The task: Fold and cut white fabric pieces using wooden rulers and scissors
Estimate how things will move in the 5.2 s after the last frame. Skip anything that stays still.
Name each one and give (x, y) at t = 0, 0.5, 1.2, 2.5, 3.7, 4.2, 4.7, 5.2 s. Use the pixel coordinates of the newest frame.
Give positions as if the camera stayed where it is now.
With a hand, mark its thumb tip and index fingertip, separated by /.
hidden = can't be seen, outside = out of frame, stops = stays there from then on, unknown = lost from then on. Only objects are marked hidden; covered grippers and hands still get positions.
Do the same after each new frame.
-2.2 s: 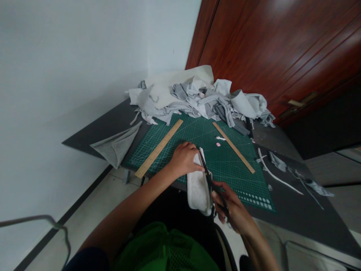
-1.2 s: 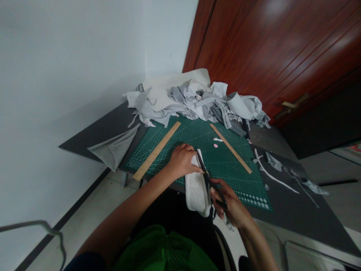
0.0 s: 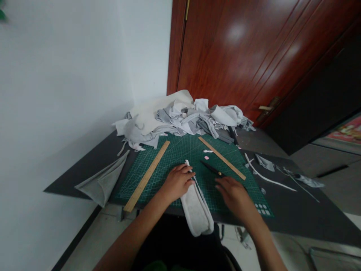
black scissors: (219, 174) (242, 162) stops
white fabric piece: (196, 206) (195, 208) (192, 203) (200, 181) (207, 168) (195, 154) (204, 158) (204, 155)
thin white fabric strip: (204, 202) (214, 197) (258, 166) (252, 163) stops
left hand: (194, 182)/(197, 176) (190, 181)/(197, 183) (177, 166)/(178, 169) (193, 154)/(197, 152) (195, 153)/(204, 149) (195, 148)/(192, 148) (199, 148)/(191, 146) (199, 143)/(202, 148)
right hand: (220, 188)/(214, 184) (216, 184)/(214, 189) (208, 167)/(208, 156) (211, 151)/(207, 152) (211, 149)/(209, 147) (206, 153)/(204, 151) (215, 150)/(217, 150) (215, 148)/(217, 150)

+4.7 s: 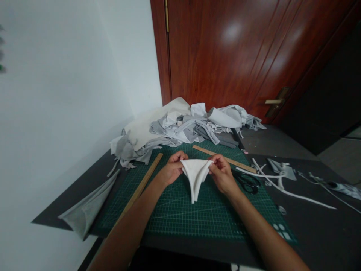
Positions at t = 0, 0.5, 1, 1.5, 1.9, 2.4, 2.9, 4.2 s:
white fabric piece: (195, 174) (196, 170) (195, 170) (194, 174) (192, 177) (190, 175) (198, 175) (200, 168)
left hand: (187, 164)/(180, 161) (188, 157)/(195, 161) (191, 156)/(194, 159) (198, 160)/(194, 160) (195, 158)/(191, 157) (188, 155)/(187, 158) (189, 156)/(186, 157) (195, 159)/(193, 160)
right hand: (208, 163)/(211, 163) (208, 161)/(213, 162) (208, 160)/(204, 162) (209, 161)/(202, 161) (199, 166)/(200, 168) (213, 158)/(209, 158) (208, 160)/(209, 159) (207, 161)/(208, 159)

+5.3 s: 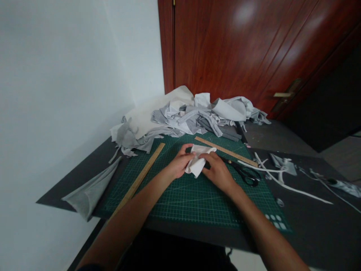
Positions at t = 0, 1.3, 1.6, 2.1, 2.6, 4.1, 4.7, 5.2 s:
white fabric piece: (197, 160) (201, 165) (202, 171) (202, 166) (202, 164) (203, 166) (203, 162) (200, 157)
left hand: (199, 152)/(194, 145) (197, 148)/(200, 157) (208, 158)/(203, 157) (202, 154)/(200, 155) (201, 154)/(200, 155) (197, 150)/(191, 152) (192, 145)/(190, 150) (186, 148)/(188, 156)
right hand: (201, 166)/(197, 158) (209, 154)/(212, 154) (208, 153)/(205, 154) (210, 152)/(207, 152) (213, 151)/(214, 154) (207, 153)/(207, 152) (213, 151)/(217, 149) (219, 147)/(222, 144)

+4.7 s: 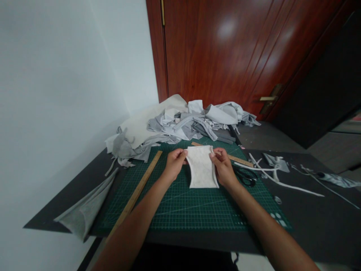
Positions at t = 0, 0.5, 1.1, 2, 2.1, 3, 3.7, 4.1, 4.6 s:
white fabric piece: (202, 167) (199, 162) (196, 184) (201, 171) (200, 171) (197, 177) (192, 177) (193, 175) (192, 173)
left hand: (190, 151)/(188, 156) (184, 155)/(186, 162) (201, 163)/(198, 162) (193, 156)/(191, 150) (192, 156)/(191, 150) (189, 157)/(187, 153) (181, 173)/(188, 167) (181, 164)/(186, 166) (187, 170)/(194, 162)
right hand: (210, 155)/(213, 153) (216, 151)/(218, 148) (217, 148)/(211, 150) (210, 156)/(213, 151) (209, 156)/(212, 151) (205, 157)/(209, 156) (197, 170)/(197, 163) (201, 179)/(189, 173) (196, 174)/(193, 171)

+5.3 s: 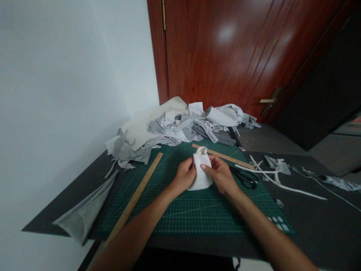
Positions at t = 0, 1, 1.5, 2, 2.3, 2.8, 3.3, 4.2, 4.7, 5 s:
left hand: (201, 163)/(202, 163) (203, 162)/(201, 166) (191, 162)/(193, 161) (191, 165)/(197, 163) (193, 166)/(201, 165) (196, 166)/(200, 167) (192, 160)/(190, 158) (201, 162)/(194, 167) (199, 161)/(191, 166) (199, 161)/(191, 162)
right hand: (201, 166)/(205, 160) (205, 163)/(204, 162) (206, 162)/(205, 159) (208, 161)/(206, 155) (210, 159)/(207, 155) (209, 160)/(206, 157) (208, 163)/(204, 157) (205, 163)/(206, 164) (206, 164)/(206, 161) (210, 161)/(207, 160)

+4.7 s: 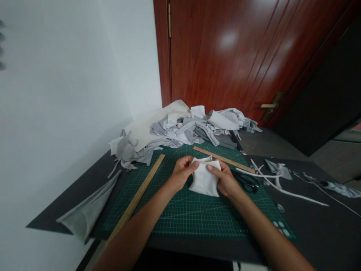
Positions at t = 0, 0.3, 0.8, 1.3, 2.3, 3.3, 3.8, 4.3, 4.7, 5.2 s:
white fabric piece: (205, 178) (204, 177) (202, 173) (203, 173) (203, 170) (203, 174) (203, 189) (198, 193) (198, 194) (190, 183)
left hand: (201, 163)/(193, 168) (200, 163)/(192, 164) (197, 160)/(191, 160) (197, 160)/(191, 159) (194, 159)/(188, 160) (193, 159)/(191, 153) (192, 168)/(186, 170) (187, 172)/(192, 161) (200, 182)/(203, 179) (195, 173)/(188, 168)
right hand: (208, 166)/(207, 163) (211, 164)/(208, 163) (211, 163)/(216, 167) (214, 160)/(222, 169) (213, 160)/(220, 164) (212, 159)/(218, 158) (205, 165)/(209, 169) (199, 173)/(201, 173) (205, 167)/(205, 162) (196, 170)/(198, 174)

